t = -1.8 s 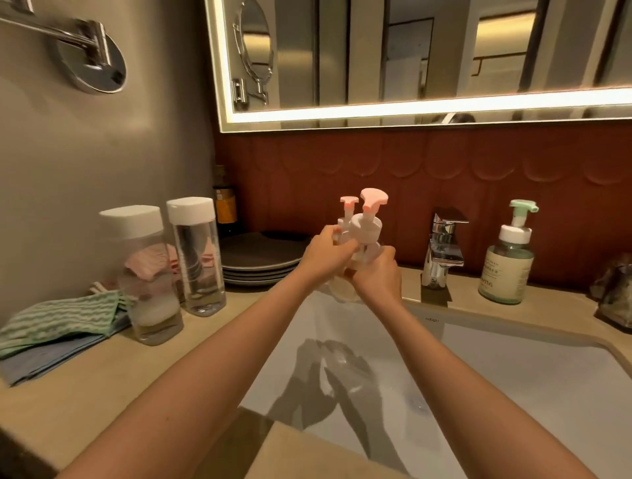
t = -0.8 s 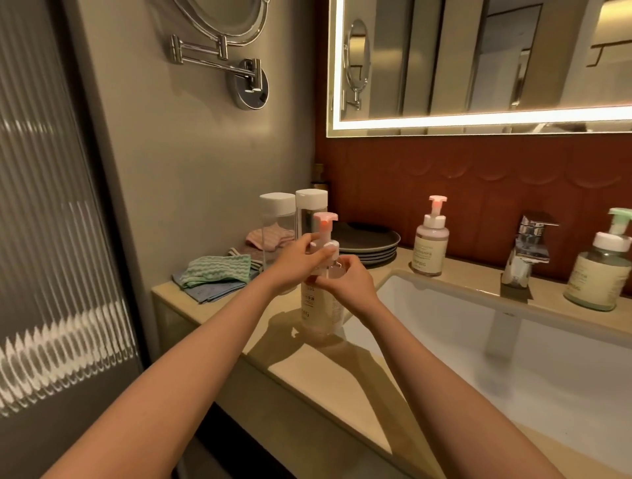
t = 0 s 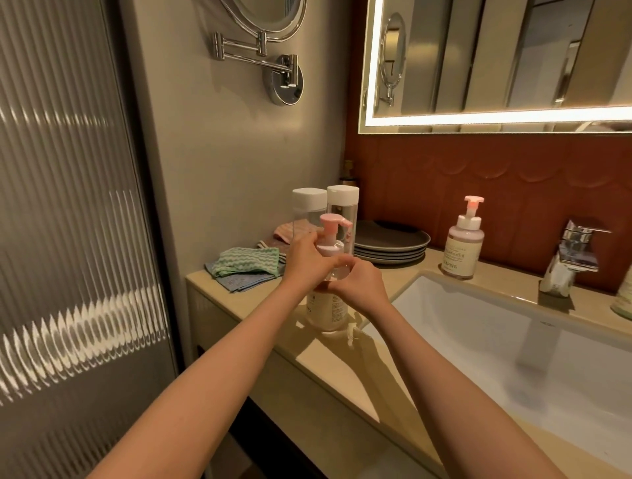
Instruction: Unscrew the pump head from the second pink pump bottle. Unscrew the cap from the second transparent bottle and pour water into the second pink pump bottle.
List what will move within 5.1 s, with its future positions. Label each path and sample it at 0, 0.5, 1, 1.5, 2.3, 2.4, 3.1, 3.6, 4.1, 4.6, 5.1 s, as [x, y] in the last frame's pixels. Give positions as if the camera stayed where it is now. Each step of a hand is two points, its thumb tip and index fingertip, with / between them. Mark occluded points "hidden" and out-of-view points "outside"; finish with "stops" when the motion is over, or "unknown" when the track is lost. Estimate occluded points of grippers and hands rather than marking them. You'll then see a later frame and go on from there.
pink and white pump head: [331, 235] [332, 237] [334, 234] [328, 226] [255, 271] [262, 277] [283, 290] [280, 306] stops
tall transparent bottle: [345, 227] [345, 227] [345, 227] [345, 227] [345, 227] [345, 227] [345, 227] [345, 227] [341, 236] [344, 238] [372, 234]
white bottle cap: [343, 195] [343, 195] [343, 195] [343, 195] [343, 195] [343, 195] [343, 195] [343, 195] [347, 195] [352, 195] [379, 182]
left hand: [351, 252]/[327, 232] [329, 234]/[324, 225] [350, 247]/[330, 226] [349, 243]/[328, 227] [279, 263]/[240, 271] [286, 272]/[251, 272] [293, 275]/[262, 276] [293, 221]/[290, 214] [354, 190]/[339, 177] [362, 194]/[347, 179] [396, 178]/[371, 164]
right hand: [313, 283]/[331, 258] [313, 281]/[334, 268] [313, 283]/[333, 268] [311, 283]/[333, 272] [309, 285]/[337, 268] [307, 287]/[334, 269] [343, 300]/[344, 263] [362, 254]/[369, 233] [341, 226]/[364, 211] [337, 226]/[357, 218] [360, 219]/[387, 208]

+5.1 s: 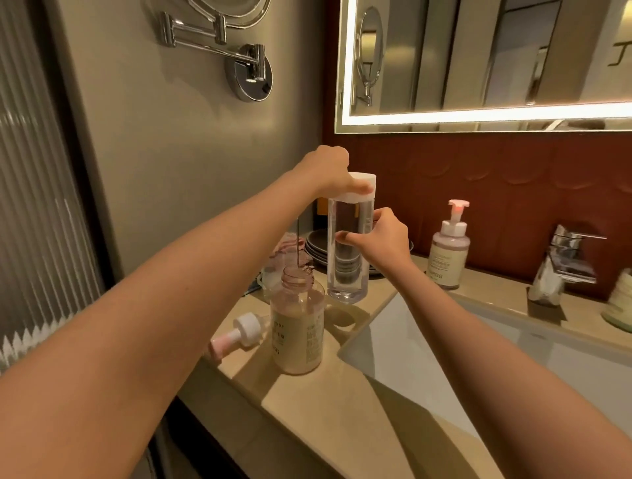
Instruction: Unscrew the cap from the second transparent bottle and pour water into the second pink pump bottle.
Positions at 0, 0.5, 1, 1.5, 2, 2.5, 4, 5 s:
pink bottle with cream label: [297, 326] [297, 326] [297, 326] [297, 326] [297, 326] [297, 326] [297, 326] [320, 330]
tall transparent bottle: [350, 245] [366, 315] [370, 356] [378, 364] [376, 359] [378, 360] [366, 344] [394, 318]
white bottle cap: [355, 187] [374, 227] [380, 256] [392, 262] [388, 270] [392, 270] [254, 372] [231, 373]
left hand: [374, 182]/[347, 165] [399, 220]/[356, 211] [406, 250]/[356, 241] [439, 245]/[370, 235] [414, 268]/[414, 239] [389, 285]/[417, 237] [283, 379]/[263, 304] [342, 317]/[301, 274]
right hand: [335, 230]/[366, 216] [344, 281]/[388, 263] [348, 319]/[387, 284] [349, 314]/[386, 302] [344, 314]/[389, 284] [344, 315]/[393, 284] [338, 301]/[369, 287] [356, 308]/[380, 279]

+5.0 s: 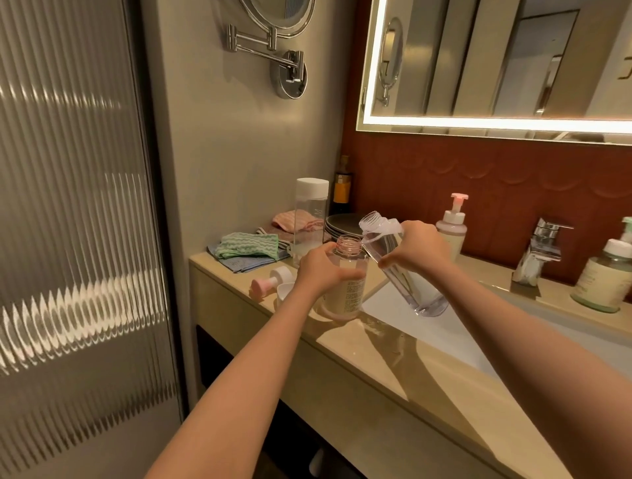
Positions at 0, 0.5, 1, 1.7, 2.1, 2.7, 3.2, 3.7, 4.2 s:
tall transparent bottle: [405, 267] [408, 263] [405, 259] [408, 248] [412, 247] [415, 247] stops
right hand: [375, 264]/[394, 244] [379, 263]/[395, 240] [386, 267]/[395, 242] [392, 261]/[396, 243] [390, 252]/[395, 239] [391, 251]/[394, 236] [383, 247]/[392, 234] stops

